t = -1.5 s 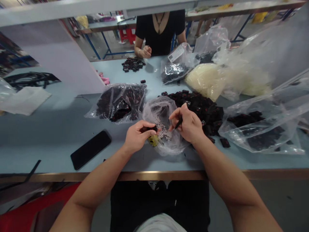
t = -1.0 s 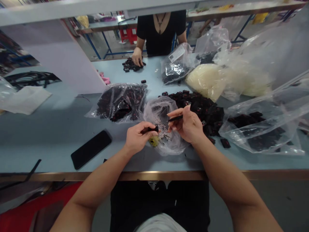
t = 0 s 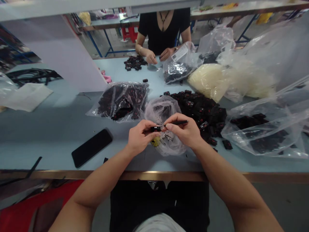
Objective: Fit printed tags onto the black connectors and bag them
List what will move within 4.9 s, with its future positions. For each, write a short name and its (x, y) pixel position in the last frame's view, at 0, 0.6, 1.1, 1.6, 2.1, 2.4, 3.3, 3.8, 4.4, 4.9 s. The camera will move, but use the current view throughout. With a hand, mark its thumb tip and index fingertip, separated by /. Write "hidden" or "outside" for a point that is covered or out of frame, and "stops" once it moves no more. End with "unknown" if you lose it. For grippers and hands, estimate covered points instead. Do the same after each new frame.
thin black hand tool: (176, 123) (175, 124) (175, 125) (175, 125) (175, 127) (176, 124) (175, 124) (174, 124) (177, 122) (171, 130)
right hand: (165, 125)/(166, 125) (164, 125)/(165, 128) (164, 126)/(165, 129) (164, 127)/(165, 129) (163, 127)/(165, 131) (163, 126)/(165, 129) (163, 126)/(165, 129) (163, 126)/(165, 129) (165, 122)/(166, 126) (160, 130)/(158, 129)

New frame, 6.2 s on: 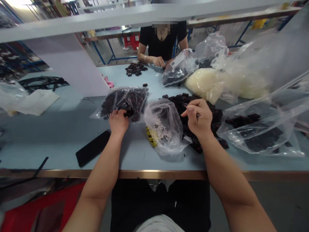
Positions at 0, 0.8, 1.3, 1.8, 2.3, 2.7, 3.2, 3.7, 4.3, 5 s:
thin black hand tool: (197, 117) hidden hidden (171, 126) (170, 129) (170, 126) (171, 124) (172, 122) (169, 126) (168, 127)
black plastic connector: (128, 113) (131, 112) (151, 125) (154, 128) (155, 131) (156, 131) (153, 126) (154, 127) (155, 128) (155, 131)
left hand: (127, 117)/(127, 113) (133, 115)/(132, 107) (155, 130)/(150, 122) (159, 134)/(152, 126) (161, 137)/(155, 129) (162, 136)/(155, 129) (158, 130)/(151, 124) (158, 132)/(152, 125) (161, 135)/(154, 127) (162, 136)/(155, 129)
right hand: (190, 105)/(181, 115) (163, 134)/(162, 133) (163, 128)/(160, 129) (158, 128)/(158, 129) (157, 131)/(160, 134) (158, 130)/(162, 130) (163, 132)/(162, 134) (161, 127)/(161, 126) (157, 130)/(160, 131) (156, 132)/(161, 133)

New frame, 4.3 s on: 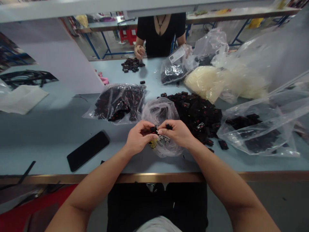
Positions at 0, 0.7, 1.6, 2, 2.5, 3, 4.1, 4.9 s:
thin black hand tool: (168, 127) (167, 128) (175, 127) (171, 124) (174, 124) stops
right hand: (156, 131)/(158, 133) (155, 133)/(160, 134) (176, 109)/(169, 124) (176, 114)/(165, 124) (161, 126)/(162, 127) (161, 126)/(163, 128) (160, 128)/(163, 131) (162, 126)/(164, 129)

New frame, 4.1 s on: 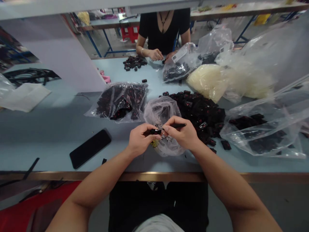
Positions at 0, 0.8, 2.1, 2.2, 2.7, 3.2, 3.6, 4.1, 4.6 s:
thin black hand tool: (176, 126) (177, 125) (175, 127) (175, 127) (173, 130) (174, 129) (174, 129) (173, 125) (202, 105)
black plastic connector: (155, 132) (155, 131) (155, 132) (155, 132) (154, 132) (155, 132) (154, 133) (155, 129) (193, 99)
left hand: (162, 135)/(158, 131) (161, 134)/(157, 129) (161, 135)/(158, 131) (161, 135)/(158, 131) (161, 134)/(158, 131) (160, 135)/(158, 131) (160, 135)/(159, 132) (160, 134)/(153, 125) (153, 123)/(145, 118)
right hand: (163, 127)/(165, 130) (164, 125)/(166, 128) (163, 128)/(164, 132) (163, 128)/(164, 132) (161, 130)/(163, 133) (162, 130)/(163, 133) (162, 129)/(163, 133) (162, 126)/(160, 125) (191, 101)/(190, 102)

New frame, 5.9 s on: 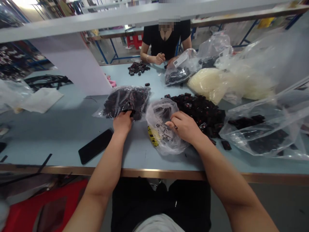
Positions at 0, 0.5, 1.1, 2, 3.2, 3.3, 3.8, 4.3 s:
thin black hand tool: hidden hidden hidden (177, 123) (174, 126) (173, 127) stops
black plastic connector: hidden (134, 111) (153, 124) (159, 128) (159, 131) (159, 133) (156, 126) (157, 127)
left hand: (131, 117)/(131, 112) (137, 113)/(136, 109) (152, 121)/(152, 124) (157, 128)/(158, 126) (161, 133)/(160, 130) (161, 134)/(161, 131) (155, 125)/(155, 124) (156, 125)/(156, 124)
right hand: (166, 122)/(170, 126) (166, 133)/(166, 133) (169, 132)/(168, 135) (164, 127)/(163, 126) (160, 131)/(164, 133) (159, 133)/(164, 134) (165, 129)/(164, 129) (167, 129)/(166, 130)

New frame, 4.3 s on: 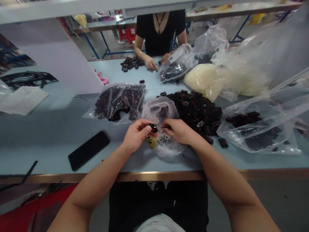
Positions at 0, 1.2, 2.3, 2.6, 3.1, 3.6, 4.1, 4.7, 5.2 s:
thin black hand tool: (168, 126) (170, 126) (169, 126) (169, 126) (170, 126) (174, 121) (178, 125) (175, 120) (173, 122)
left hand: (152, 127)/(152, 125) (156, 131)/(156, 129) (155, 131)/(155, 129) (155, 130)/(154, 128) (156, 131)/(155, 129) (151, 127)/(152, 123) (156, 133)/(150, 128) (159, 135)/(152, 127) (160, 136)/(154, 130)
right hand: (164, 129)/(163, 130) (156, 131)/(160, 133) (156, 132)/(160, 132) (156, 131)/(160, 131) (156, 132)/(160, 132) (160, 123)/(162, 125) (186, 104)/(169, 121) (164, 122)/(167, 121) (160, 124)/(164, 125)

